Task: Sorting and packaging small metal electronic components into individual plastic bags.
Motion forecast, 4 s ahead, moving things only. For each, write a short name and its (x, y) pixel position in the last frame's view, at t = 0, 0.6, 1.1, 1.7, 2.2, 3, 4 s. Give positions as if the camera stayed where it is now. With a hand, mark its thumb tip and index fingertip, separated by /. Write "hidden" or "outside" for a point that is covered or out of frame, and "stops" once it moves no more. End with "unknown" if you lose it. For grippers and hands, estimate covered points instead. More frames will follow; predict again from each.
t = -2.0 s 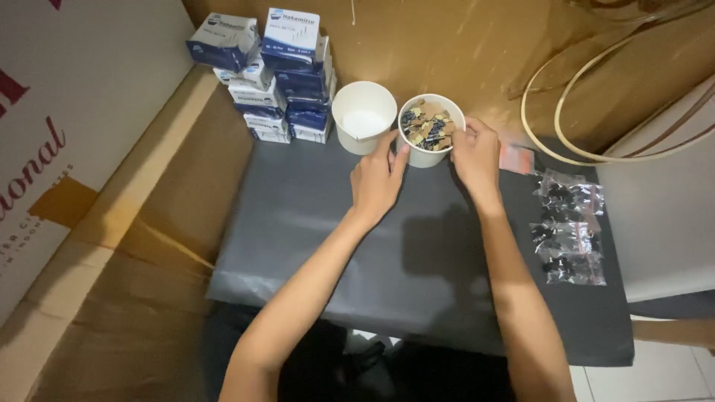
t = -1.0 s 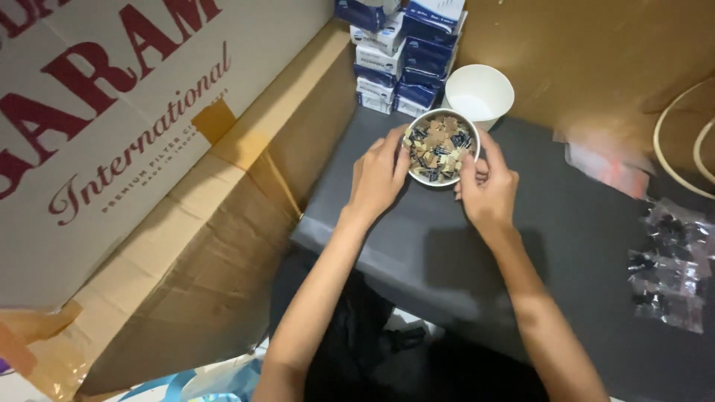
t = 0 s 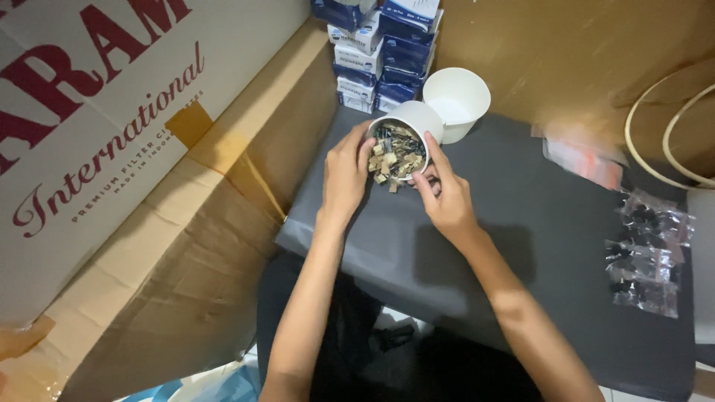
white paper cup of metal components: (403, 142) (403, 139) (395, 137) (393, 132) (392, 136) (399, 131) (408, 156)
left hand: (373, 138)/(377, 121) (366, 137)/(375, 124) (357, 134)/(364, 122) (354, 136)/(360, 128) (354, 134)/(359, 125) (357, 116)/(354, 112) (377, 135)/(374, 129)
right hand: (418, 176)/(430, 136) (417, 177)/(428, 139) (414, 179)/(424, 146) (413, 180)/(423, 143) (410, 180)/(421, 140) (418, 171)/(436, 129) (384, 193)/(437, 137)

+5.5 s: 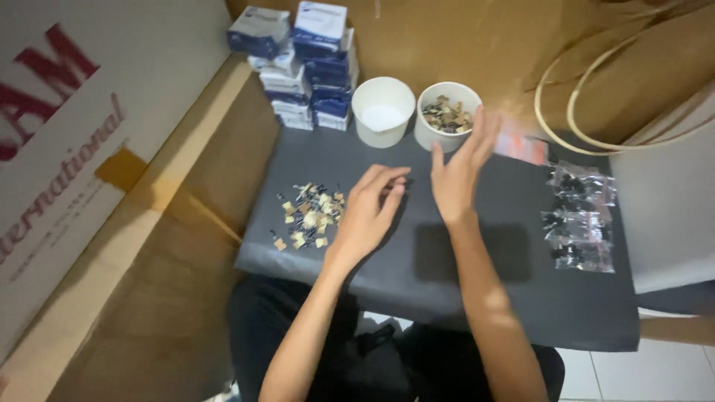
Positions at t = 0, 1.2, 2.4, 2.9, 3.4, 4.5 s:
pile of small metal components: (311, 216) (328, 202) (333, 194) (333, 188) (320, 182) (320, 182)
left hand: (401, 185)/(410, 168) (333, 174)/(311, 153) (340, 210)/(337, 185) (337, 204)/(337, 195) (366, 215)/(363, 208) (344, 206)/(337, 198)
right hand: (434, 145)/(481, 106) (323, 178)/(317, 155) (350, 212)/(363, 200) (358, 209)/(364, 205) (410, 213)/(414, 212) (359, 203)/(360, 191)

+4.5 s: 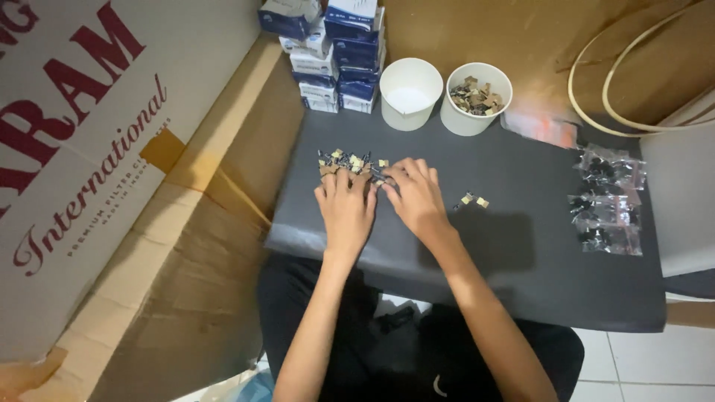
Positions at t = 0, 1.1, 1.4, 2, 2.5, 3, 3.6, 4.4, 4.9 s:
left hand: (372, 190)/(366, 182) (375, 189)/(372, 188) (374, 189)/(371, 189) (366, 191)/(361, 186) (361, 190)/(360, 180) (365, 191)/(364, 184) (342, 189)/(352, 174) (345, 185)/(351, 178) (338, 184)/(350, 180)
right hand: (385, 188)/(386, 175) (456, 198)/(456, 197) (456, 191)/(453, 190) (373, 187)/(372, 177) (383, 185)/(385, 184) (402, 208)/(405, 208) (444, 209)/(445, 205) (379, 170)/(372, 156) (376, 163)/(374, 155)

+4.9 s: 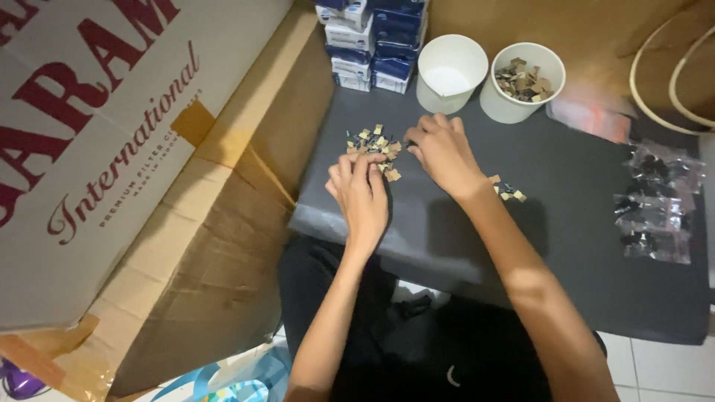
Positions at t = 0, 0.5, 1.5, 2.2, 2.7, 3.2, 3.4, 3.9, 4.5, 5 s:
small clear zip bag: hidden hidden hidden hidden hidden hidden hidden hidden (564, 109) (580, 102)
left hand: (372, 168)/(384, 164) (377, 167)/(388, 166) (378, 168)/(377, 165) (388, 172)/(386, 159) (388, 171)/(386, 162) (391, 171)/(389, 162) (393, 171)/(396, 169) (566, 141)/(571, 135) (548, 135)/(556, 135) (534, 121)/(534, 121)
right hand: (410, 148)/(407, 139) (481, 165)/(482, 160) (410, 155)/(409, 146) (403, 147)/(402, 146) (427, 146)/(435, 145) (497, 173)/(503, 171) (503, 170)/(508, 170) (585, 88)/(583, 94) (577, 102)/(572, 102) (611, 91)/(605, 97)

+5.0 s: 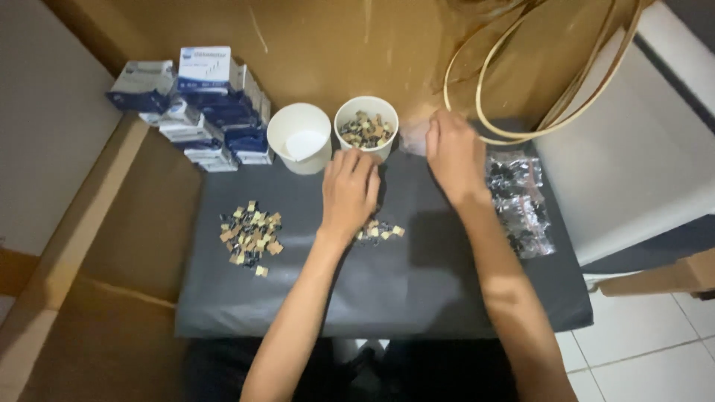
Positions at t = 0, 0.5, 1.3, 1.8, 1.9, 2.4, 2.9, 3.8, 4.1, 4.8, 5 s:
small clear zip bag: (416, 136) (364, 175) (361, 180) (348, 181) (351, 180) (350, 182) (348, 181) (347, 180) (349, 181) (357, 185) (360, 182)
left hand: (374, 167)/(376, 166) (343, 174)/(349, 169) (372, 200)/(358, 158) (372, 196)/(350, 161) (373, 197)/(351, 161) (371, 197)/(351, 163) (372, 197)/(350, 162) (368, 195)/(349, 160) (369, 196)/(348, 162) (380, 206)/(364, 167) (377, 203)/(363, 163)
right hand: (434, 123)/(434, 127) (382, 160)/(378, 166) (363, 178)/(361, 184) (378, 153)/(377, 149) (365, 170)/(361, 164) (366, 186)/(359, 184) (365, 186)/(358, 188) (365, 187)/(359, 186) (364, 186)/(356, 184) (365, 191)/(362, 191) (365, 189)/(363, 190)

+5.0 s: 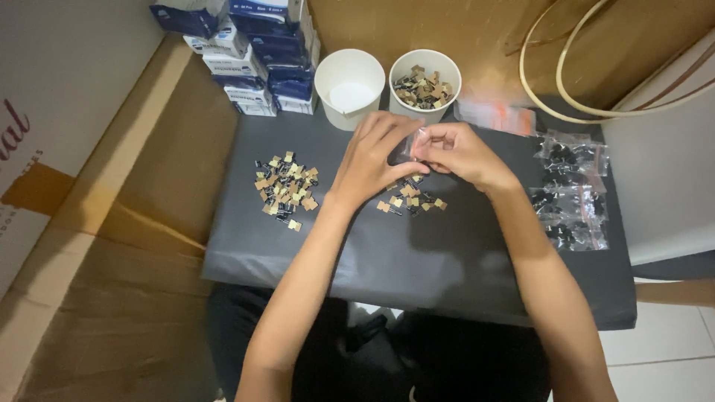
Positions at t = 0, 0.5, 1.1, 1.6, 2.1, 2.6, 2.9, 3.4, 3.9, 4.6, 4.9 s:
small clear zip bag: (412, 144) (406, 142) (407, 143) (412, 143) (405, 142) (400, 140) (402, 142) (407, 144) (400, 148) (397, 148) (400, 138)
left hand: (430, 169)/(424, 121) (417, 145)/(399, 150) (405, 139)/(396, 151) (411, 145)/(404, 158) (410, 146)/(393, 161) (406, 140)/(388, 159) (407, 143)/(389, 163) (399, 133)/(396, 138) (424, 168)/(414, 128) (424, 163)/(410, 130) (420, 153)/(405, 129)
right hand: (415, 153)/(412, 153) (413, 150)/(415, 148) (413, 144)/(429, 151) (412, 150)/(406, 140) (410, 139)/(422, 146) (408, 140)/(413, 142) (412, 145)/(412, 142) (412, 135)/(416, 134) (408, 140)/(418, 143) (405, 140)/(410, 137) (418, 132)/(422, 113)

